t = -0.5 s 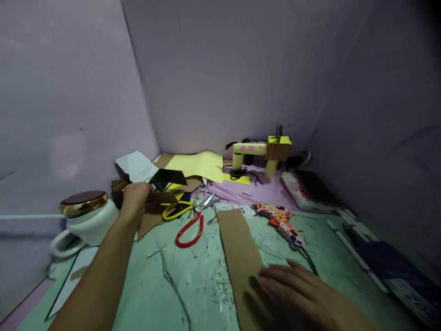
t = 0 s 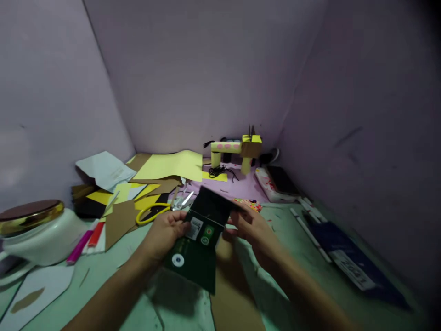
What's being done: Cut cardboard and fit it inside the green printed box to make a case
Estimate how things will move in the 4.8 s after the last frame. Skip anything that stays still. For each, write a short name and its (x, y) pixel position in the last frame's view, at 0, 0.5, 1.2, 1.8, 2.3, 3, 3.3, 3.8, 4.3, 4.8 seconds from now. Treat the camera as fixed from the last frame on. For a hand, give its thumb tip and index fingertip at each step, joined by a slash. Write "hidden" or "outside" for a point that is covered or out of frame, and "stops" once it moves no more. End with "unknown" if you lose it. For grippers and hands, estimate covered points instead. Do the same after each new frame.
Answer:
green printed box piece with barcode: (202, 234) (235, 250) (238, 251) (225, 236) (230, 235) (232, 226) (231, 224) (228, 224) (233, 235) (238, 243)
right hand: (230, 210)/(226, 205) (244, 204)/(239, 206) (246, 206)/(242, 207) (234, 214)/(229, 216) (237, 211)/(229, 214) (242, 208)/(234, 208) (241, 206)/(229, 206) (251, 201)/(233, 203) (252, 198)/(250, 206) (254, 200)/(251, 205)

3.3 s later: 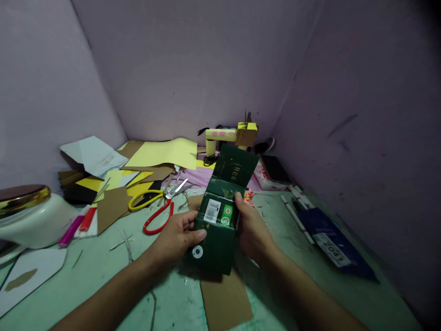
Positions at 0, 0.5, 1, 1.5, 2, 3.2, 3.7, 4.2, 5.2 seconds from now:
scissors with red and yellow handles: (163, 200) (163, 200) (163, 200) (163, 200) (163, 200) (163, 198) (155, 187) (115, 178) (166, 216)
green printed box piece with barcode: (220, 210) (218, 210) (223, 220) (227, 227) (226, 222) (230, 214) (231, 213) (232, 213) (244, 202)
left hand: (212, 236)/(214, 222) (211, 226)/(213, 218) (214, 239)/(218, 229) (222, 249)/(223, 240) (220, 246)/(221, 237) (160, 216)/(166, 206) (155, 191)/(155, 195) (113, 180)/(119, 168) (182, 224)/(193, 225)
right hand: (231, 192)/(219, 192) (241, 187)/(223, 190) (242, 185)/(241, 192) (244, 187)/(241, 191) (244, 184)/(239, 189) (239, 189)/(234, 190) (240, 190)/(234, 190) (240, 189)/(233, 189) (258, 178)/(250, 181)

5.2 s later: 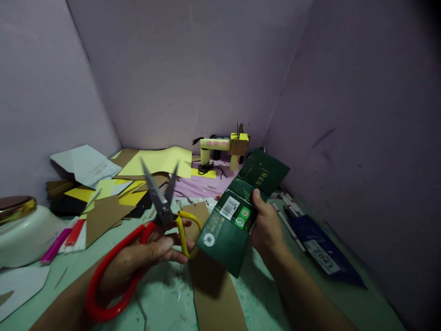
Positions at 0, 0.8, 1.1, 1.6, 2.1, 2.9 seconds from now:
scissors with red and yellow handles: (160, 228) (176, 231) (172, 229) (171, 230) (172, 233) (175, 237)
green printed box piece with barcode: (238, 211) (222, 215) (219, 211) (233, 201) (245, 192) (246, 193)
left hand: (175, 236)/(187, 236) (201, 243)/(201, 219) (195, 235)/(189, 220) (184, 225)/(178, 223) unknown
right hand: (250, 188)/(243, 191) (230, 200)/(222, 202) (228, 199)/(217, 209) (243, 192)/(232, 191) (255, 186)/(248, 181) (254, 186)/(252, 186)

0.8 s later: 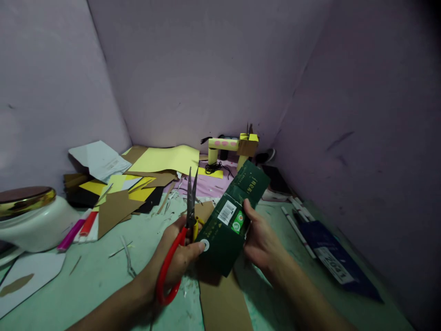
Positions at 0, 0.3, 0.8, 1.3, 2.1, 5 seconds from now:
green printed box piece with barcode: (232, 215) (228, 211) (242, 202) (255, 193) (257, 194) (242, 198)
left hand: (210, 242)/(210, 218) (204, 233)/(198, 218) (193, 223)/(187, 220) unknown
right hand: (240, 200)/(231, 203) (237, 199)/(225, 209) (253, 193)/(241, 191) (266, 188)/(258, 182) (266, 188)/(263, 187) (256, 195)/(247, 198)

